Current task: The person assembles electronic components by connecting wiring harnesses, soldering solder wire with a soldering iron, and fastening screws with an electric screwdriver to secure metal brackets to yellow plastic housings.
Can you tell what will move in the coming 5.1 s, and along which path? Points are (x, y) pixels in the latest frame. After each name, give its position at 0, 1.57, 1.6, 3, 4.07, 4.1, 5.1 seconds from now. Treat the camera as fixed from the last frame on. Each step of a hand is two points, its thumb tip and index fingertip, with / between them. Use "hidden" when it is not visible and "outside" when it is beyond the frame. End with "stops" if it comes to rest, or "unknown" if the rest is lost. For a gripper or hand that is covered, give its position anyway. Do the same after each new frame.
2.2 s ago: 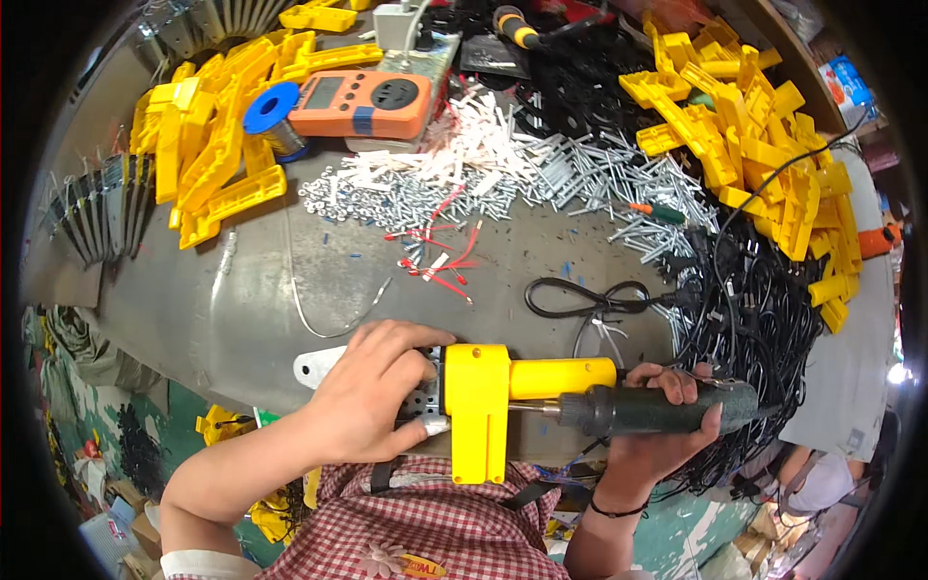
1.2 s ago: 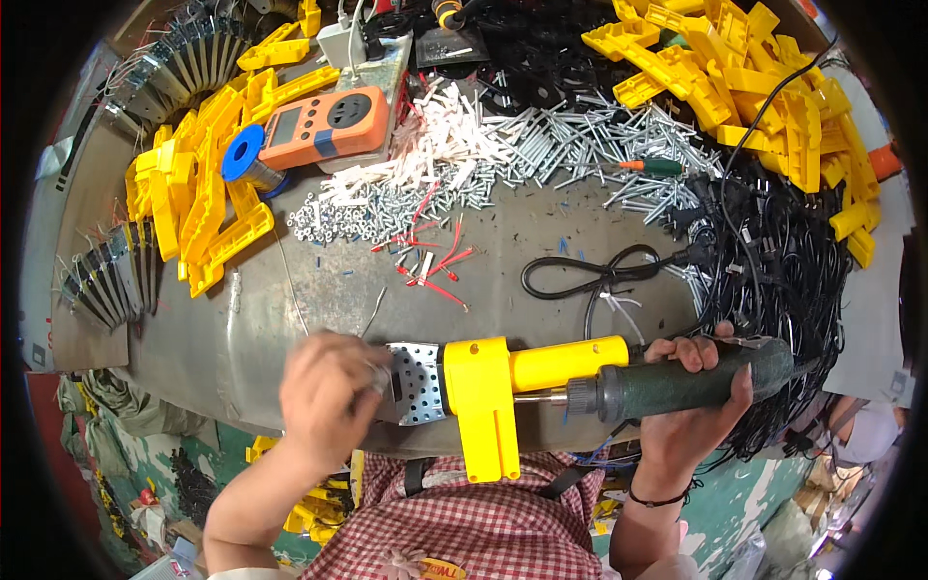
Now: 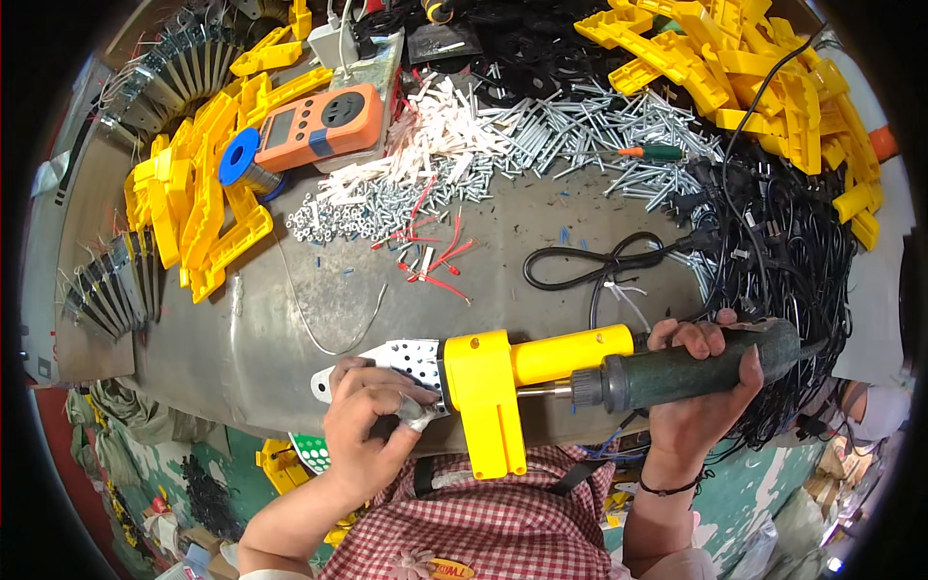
yellow welding tool with metal plate and cord: (480, 371) (462, 363) (460, 361) (236, 318) (265, 299) (265, 299) (237, 276)
dark green electric screwdriver: (684, 371) (690, 351) (726, 340) (825, 252) stops
left hand: (423, 416)/(406, 411) (420, 411)/(408, 391) (414, 410)/(399, 385) (230, 354)/(241, 336) (348, 453)/(341, 439) (348, 454)/(339, 439) (266, 284)/(229, 207)
right hand: (756, 352)/(733, 314) (771, 319)/(737, 288) (782, 303)/(744, 273) (372, 91)/(387, 87) (343, 442)/(332, 428) (344, 442)/(333, 428) (327, 96)/(337, 83)

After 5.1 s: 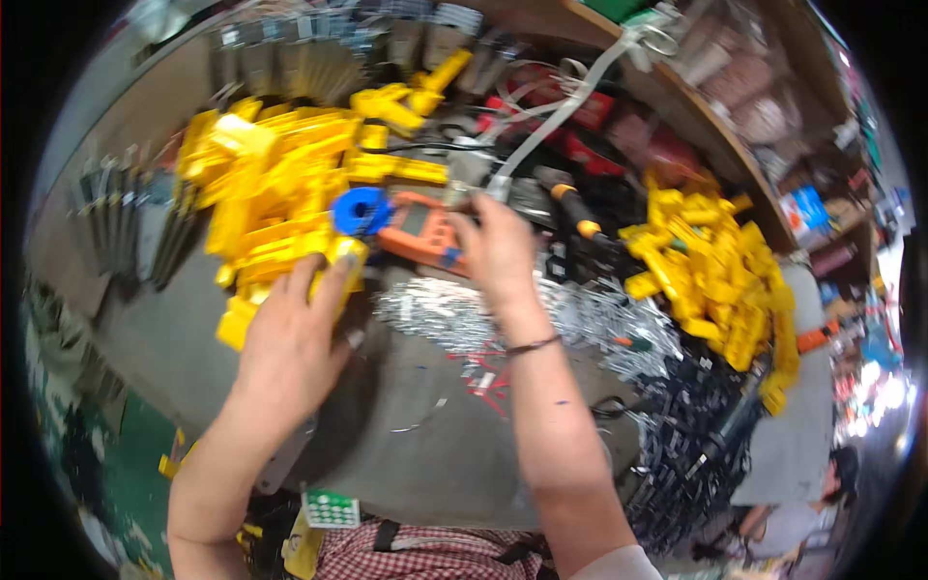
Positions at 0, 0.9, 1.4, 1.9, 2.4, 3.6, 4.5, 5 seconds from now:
yellow welding tool with metal plate and cord: (290, 312) (176, 536) outside (210, 558) hidden hidden hidden hidden
perforated metal heating plate with wires: hidden hidden hidden hidden (108, 233) (408, 461) (420, 471) (433, 472)
looped black power cord: (609, 409) (609, 409) (609, 409) (572, 417) (535, 423) (601, 405) stops
left hand: (333, 339)/(344, 260) (146, 538)/(135, 526) unknown
right hand: (454, 218)/(462, 210) (588, 250)/(592, 243) (575, 250)/(572, 248) (540, 355)/(526, 326) (534, 443)/(535, 430) (473, 486)/(513, 425) (718, 323)/(726, 304) (690, 252)/(695, 253)

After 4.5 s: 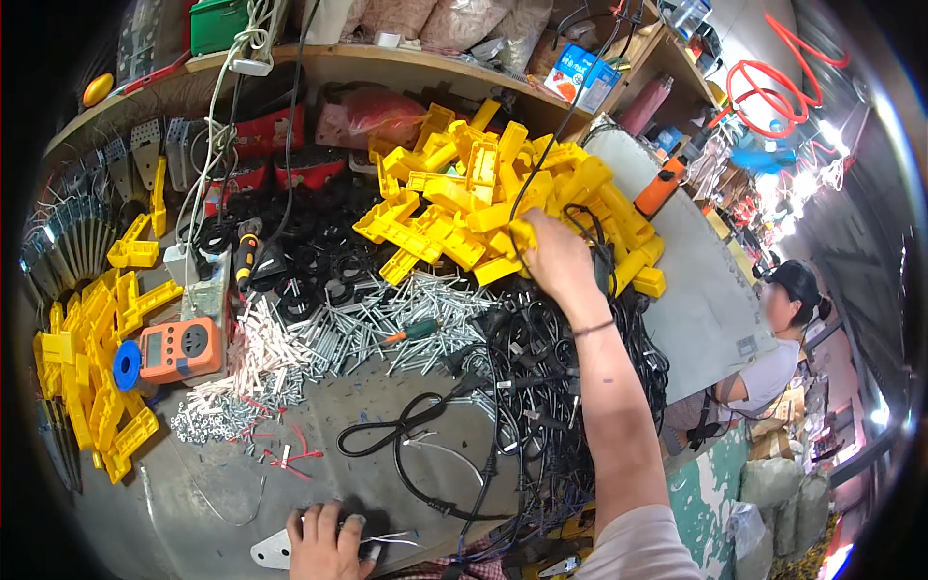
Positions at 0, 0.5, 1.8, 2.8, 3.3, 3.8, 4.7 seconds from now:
yellow plastic housing with handle: hidden hidden (448, 180) (230, 481) (261, 492) (273, 490) (337, 510)
left hand: (364, 560)/(348, 521) (370, 548)/(352, 514) (380, 558)/(364, 519) (235, 515)/(224, 488) (278, 520)/(246, 472) (310, 528)/(282, 478) (356, 564)/(310, 482)
right hand: (531, 248)/(530, 223) (449, 198)/(458, 194) (434, 195)/(432, 177) (377, 369)/(372, 367) (310, 491)/(287, 475) (332, 532)/(292, 518) (401, 521)/(354, 480)

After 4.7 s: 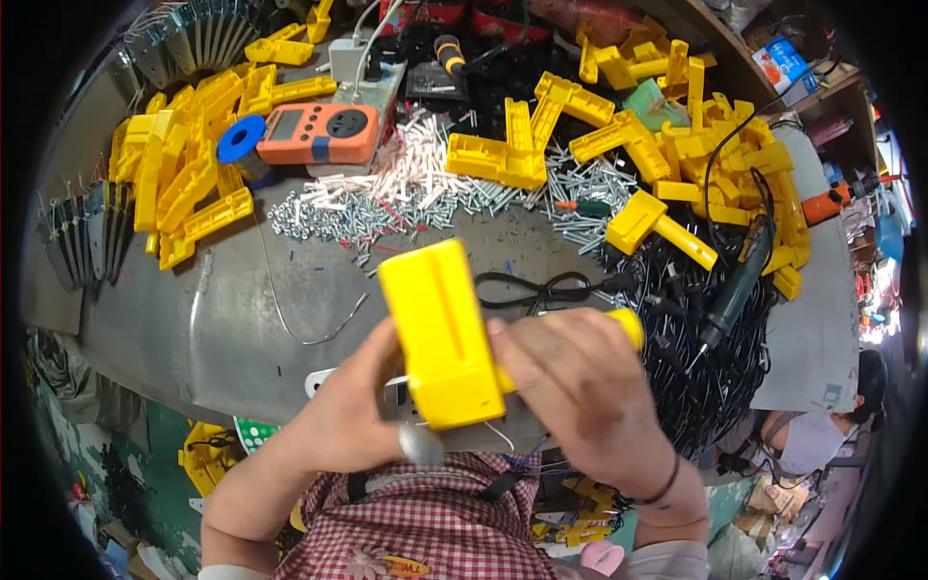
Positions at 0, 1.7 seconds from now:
yellow plastic housing with handle: (461, 355) (476, 387)
left hand: (455, 430)/(431, 314) (431, 431)/(431, 364)
right hand: (531, 393)/(505, 325) (708, 302)/(737, 288)

